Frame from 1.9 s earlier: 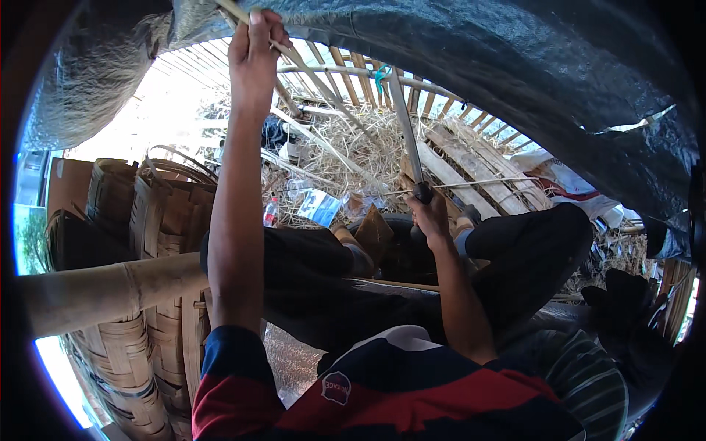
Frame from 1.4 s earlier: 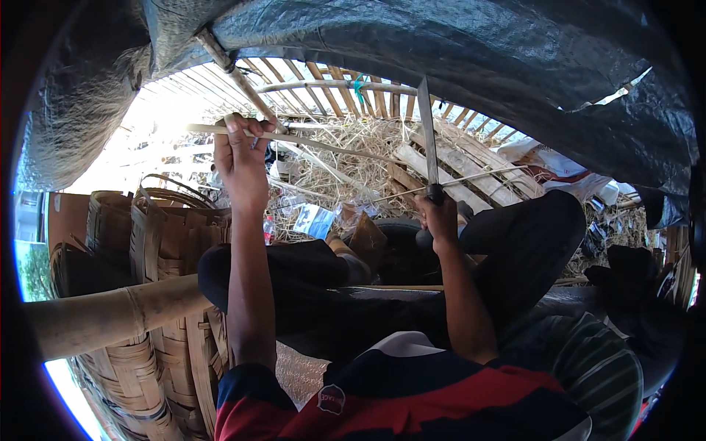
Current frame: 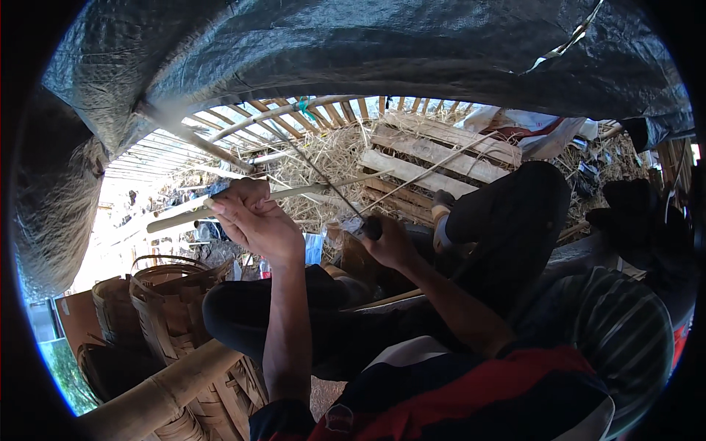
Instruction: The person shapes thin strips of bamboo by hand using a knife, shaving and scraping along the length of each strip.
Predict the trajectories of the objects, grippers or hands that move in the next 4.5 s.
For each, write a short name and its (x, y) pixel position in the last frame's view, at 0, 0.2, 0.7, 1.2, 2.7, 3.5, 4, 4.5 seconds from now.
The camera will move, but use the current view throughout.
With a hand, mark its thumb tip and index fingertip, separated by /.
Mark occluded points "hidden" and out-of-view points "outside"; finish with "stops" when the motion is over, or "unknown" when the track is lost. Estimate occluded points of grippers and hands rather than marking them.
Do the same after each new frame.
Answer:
machete with dark handle: (334, 190) (347, 189) (359, 194) (362, 176) (217, 215) (235, 301) (236, 291) (187, 263)
thin bamboo strip: (276, 195) (268, 195) (262, 201) (259, 190) (277, 312) (208, 259) (215, 286) (214, 275)
left hand: (210, 202)/(242, 204) (204, 203)/(239, 206) (207, 204)/(239, 208) (247, 180)/(269, 184) (269, 362)/(272, 356) (238, 291)/(241, 301) (238, 305)/(249, 318) (243, 308)/(258, 326)
right hand: (362, 237)/(367, 223) (372, 236)/(376, 227) (380, 233)/(385, 228) (377, 224)/(383, 218) (345, 240)/(299, 180) (259, 233)/(244, 225) (246, 223)/(230, 218) (237, 220)/(224, 210)

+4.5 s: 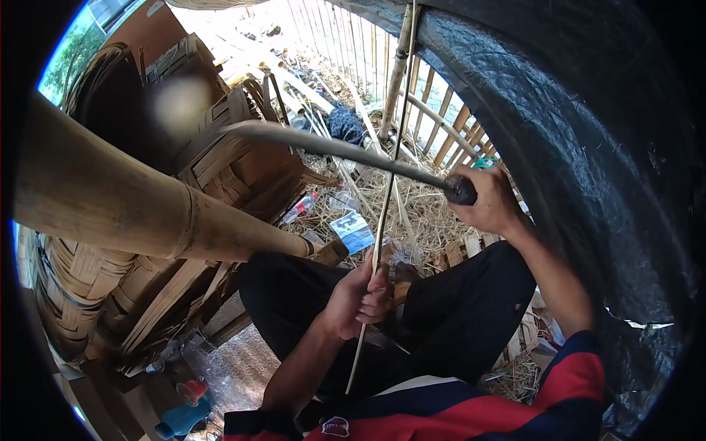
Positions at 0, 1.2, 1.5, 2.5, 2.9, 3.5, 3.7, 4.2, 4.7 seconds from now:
machete with dark handle: (359, 155) (407, 199) (450, 157) (417, 178) (427, 166) (498, 114) (487, 139) (414, 154) (405, 191)
thin bamboo strip: (386, 204) (407, 222) (410, 228) (383, 267) (394, 261) (373, 228) (382, 213) (392, 220) (385, 226)
left hand: (366, 253)/(370, 285) (377, 266)/(371, 300) (365, 284)/(358, 316) (329, 365)/(325, 386) (330, 371)/(330, 389) (338, 333)/(342, 353) (351, 298)/(360, 312) (353, 304)/(357, 323) (353, 309)/(357, 326)
right hand: (454, 203)/(454, 183) (491, 220)/(494, 204) (509, 201)/(513, 185) (492, 203)/(492, 193) (495, 194)/(494, 182) (502, 169)/(508, 167) (494, 188)/(498, 180) (483, 191)/(488, 178) (478, 203)/(479, 192)

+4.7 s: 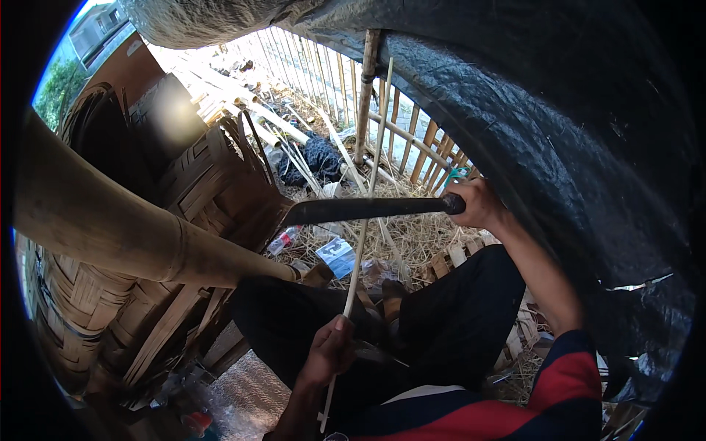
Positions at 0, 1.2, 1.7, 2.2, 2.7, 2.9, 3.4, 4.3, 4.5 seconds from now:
machete with dark handle: (378, 207) (452, 135) (475, 147) (431, 131) (416, 145) (399, 162) (382, 190) (420, 147) (375, 221)
thin bamboo strip: (362, 240) (372, 264) (366, 249) (385, 249) (385, 256) (377, 253) (370, 258) (385, 270) (376, 266)
left hand: (342, 321)/(348, 338) (341, 357)/(351, 368) (350, 325)/(358, 338) (359, 330)/(364, 346) (360, 326)/(365, 342) (356, 323)/(362, 341) (352, 322)/(359, 341) (358, 341)/(361, 355) (362, 318)/(367, 336)
right hand: (450, 208)/(449, 198) (472, 179)/(478, 175) (477, 188)/(484, 192) (452, 180)/(458, 185) (450, 189)/(451, 199) (449, 195)/(450, 203) (439, 224)/(444, 213) (464, 191)/(468, 185) (447, 220)/(448, 210)

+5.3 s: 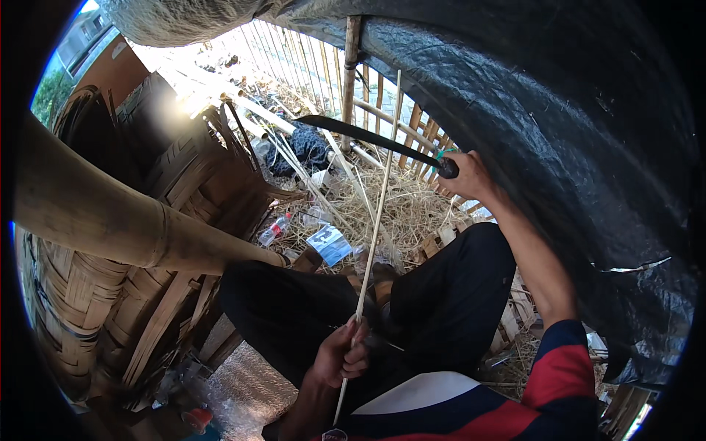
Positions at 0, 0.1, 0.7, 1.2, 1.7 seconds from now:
machete with dark handle: (383, 142) (361, 181) (392, 152) (388, 152) (400, 133)
thin bamboo strip: (373, 245) (364, 239) (377, 264) (374, 257) (380, 260)
left hand: (349, 319)/(355, 336) (347, 312)/(355, 330) (347, 335)/(352, 351) (345, 342)/(349, 361) (344, 354)/(348, 370)
right hand: (440, 176)/(444, 167) (434, 193)/(436, 184) (448, 178)/(451, 169) (448, 179)/(452, 172) (445, 172)/(455, 167)

